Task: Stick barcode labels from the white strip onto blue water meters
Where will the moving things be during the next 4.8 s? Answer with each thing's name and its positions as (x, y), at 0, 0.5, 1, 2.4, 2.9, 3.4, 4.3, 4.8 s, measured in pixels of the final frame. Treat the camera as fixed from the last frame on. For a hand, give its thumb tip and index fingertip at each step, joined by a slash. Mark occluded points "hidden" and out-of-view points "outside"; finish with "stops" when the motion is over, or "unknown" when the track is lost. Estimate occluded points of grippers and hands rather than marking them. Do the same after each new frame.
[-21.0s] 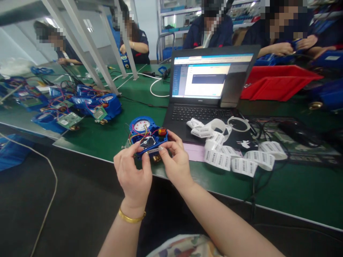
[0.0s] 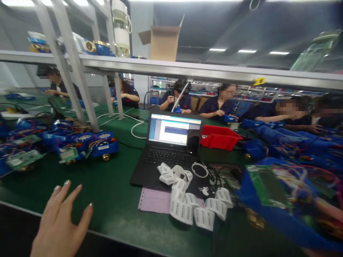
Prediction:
blue water meter with circuit board: (228, 215) (127, 206) (121, 193) (107, 192) (116, 189) stops
left hand: (88, 206)/(78, 185) (60, 242)/(53, 213) (97, 220)/(73, 195) (111, 210)/(62, 192) unknown

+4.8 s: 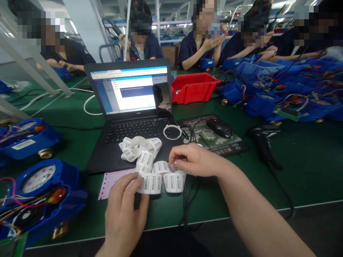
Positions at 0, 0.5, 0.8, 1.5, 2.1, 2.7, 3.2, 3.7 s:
blue water meter with circuit board: (40, 200) (40, 200) (40, 200) (40, 200) (40, 200) (40, 200) (40, 200) (41, 214)
white strip of barcode labels: (154, 168) (155, 169) (145, 165) (145, 162) (144, 161) (147, 165) (152, 169) (152, 169)
small barcode label: hidden hidden hidden hidden (153, 179) (140, 194) (126, 210) outside
left hand: (143, 188)/(143, 180) (172, 230)/(182, 216) (162, 212)/(161, 186) (152, 183)/(145, 172) (154, 185)/(152, 176) (150, 216)/(152, 191) outside outside/(10, 229)
right hand: (179, 163)/(172, 166) (175, 180)/(171, 177) (170, 175)/(169, 171) (163, 179)/(156, 173) (162, 175)/(160, 177) unknown

